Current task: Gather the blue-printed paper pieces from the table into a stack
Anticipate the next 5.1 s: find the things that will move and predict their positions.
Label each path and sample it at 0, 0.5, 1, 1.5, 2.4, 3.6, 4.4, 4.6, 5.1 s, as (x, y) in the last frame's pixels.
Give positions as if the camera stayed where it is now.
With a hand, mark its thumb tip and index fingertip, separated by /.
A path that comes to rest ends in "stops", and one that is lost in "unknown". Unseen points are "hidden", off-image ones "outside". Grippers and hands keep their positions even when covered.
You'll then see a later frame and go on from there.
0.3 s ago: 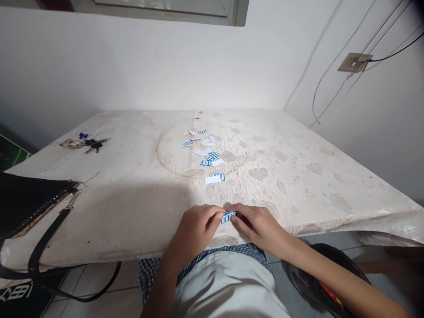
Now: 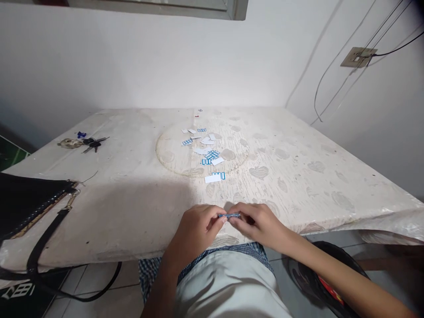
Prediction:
white-backed paper piece: (213, 178) (209, 179) (209, 181) (225, 191) hidden hidden hidden hidden hidden
right hand: (235, 216)/(230, 216) (219, 178)/(216, 179) (217, 184)/(211, 175) (235, 191)/(231, 194) (252, 224)/(240, 220) (237, 219)/(225, 208) (211, 165)/(206, 168) (208, 167)/(205, 167) (206, 165)/(204, 163)

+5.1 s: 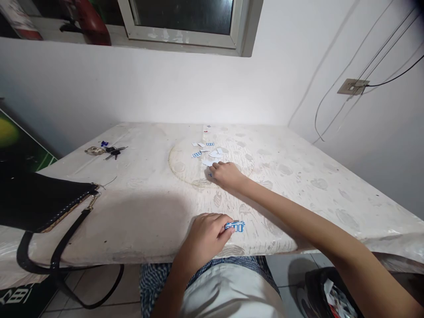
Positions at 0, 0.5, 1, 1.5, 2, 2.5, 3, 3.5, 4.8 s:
blue-printed paper piece: hidden (240, 189) (251, 215) hidden hidden hidden hidden hidden hidden
right hand: (215, 175)/(213, 174) (245, 184)/(238, 186) (253, 216)/(246, 206) (240, 223)/(247, 227) (236, 227)/(249, 229) (240, 229)/(236, 227) (240, 229)/(236, 223) (228, 176)/(220, 176) (242, 218)/(243, 207)

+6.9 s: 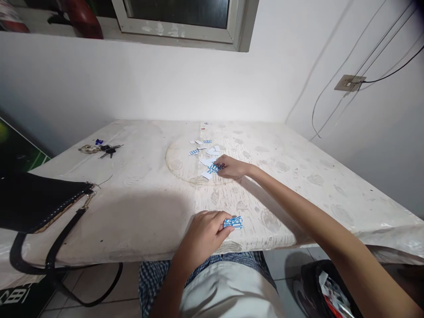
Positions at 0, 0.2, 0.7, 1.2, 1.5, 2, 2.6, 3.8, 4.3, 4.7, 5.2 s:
small bunch of blue-printed paper pieces: (214, 168) (214, 168) (211, 167) (212, 166) (214, 166) (211, 165) (216, 160) (252, 224) (237, 227) (247, 224) (251, 221)
left hand: (231, 227)/(233, 222) (231, 228)/(233, 222) (231, 226)/(232, 223) (230, 227)/(231, 222) (230, 227)/(231, 222) (230, 227)/(232, 222) (230, 227)/(231, 221) (232, 229)/(232, 225) (230, 225)/(229, 229) (236, 234)/(229, 229) (227, 227)/(221, 234)
right hand: (218, 172)/(215, 168) (219, 172)/(214, 168) (208, 172)/(213, 164) (214, 172)/(216, 172) (218, 171)/(216, 168) (207, 170)/(211, 166) (216, 161)/(222, 171) (249, 219)/(250, 224) (245, 221)/(241, 230) (251, 223)/(254, 229) (236, 225)/(235, 230)

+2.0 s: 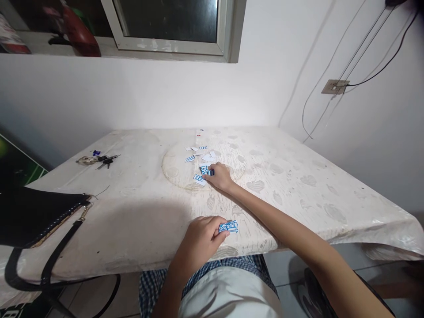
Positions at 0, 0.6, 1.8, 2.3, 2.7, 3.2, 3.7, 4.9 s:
small bunch of blue-printed paper pieces: (207, 170) (211, 166) (245, 228) (231, 231) (241, 228) (245, 225) (250, 222) hidden
left hand: (226, 232)/(227, 227) (226, 232)/(227, 226) (228, 234)/(228, 230) (226, 229)/(225, 234) (232, 238)/(225, 234) (223, 232)/(217, 239) (222, 229)/(225, 227) (223, 234)/(227, 228)
right hand: (203, 176)/(207, 172) (210, 167)/(217, 176) (243, 223)/(244, 227) (239, 225)/(236, 235) (245, 226)/(248, 232) (231, 229)/(230, 235) (250, 223)/(245, 223) (234, 234)/(232, 231)

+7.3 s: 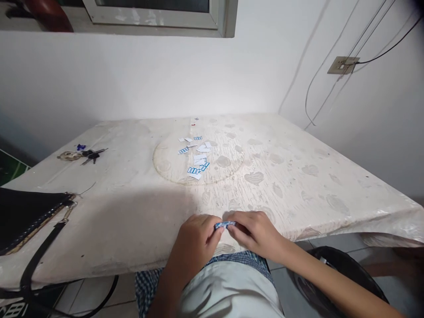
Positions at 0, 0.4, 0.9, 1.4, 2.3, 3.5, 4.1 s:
blue-printed paper piece: (193, 170) (193, 170) (209, 186) (235, 212) hidden hidden hidden
white-backed paper piece: (195, 175) (195, 175) (195, 175) (195, 175) (195, 175) (231, 207) hidden
left hand: (221, 229)/(222, 231) (217, 229)/(221, 232) (213, 228)/(222, 229) (215, 227)/(219, 225) (217, 230)/(223, 226) (217, 226)/(223, 219) (223, 232)/(224, 222)
right hand: (232, 228)/(225, 227) (220, 189)/(213, 192) (191, 169)/(182, 168) (239, 210)/(235, 215) (223, 190)/(216, 190) (233, 201)/(233, 203) (236, 223)/(235, 222)

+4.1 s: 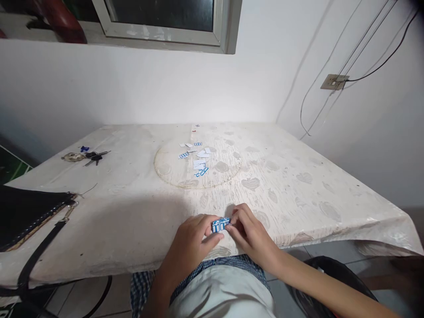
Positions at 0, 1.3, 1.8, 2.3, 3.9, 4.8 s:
left hand: (219, 234)/(221, 224) (214, 230)/(218, 232) (214, 232)/(219, 233) (214, 232)/(218, 234) (215, 231)/(217, 233) (214, 227)/(218, 231)
right hand: (232, 225)/(231, 225) (197, 173)/(198, 170) (194, 168)/(202, 170) (199, 176)/(194, 165) (185, 160)/(186, 159) (212, 150)/(211, 145)

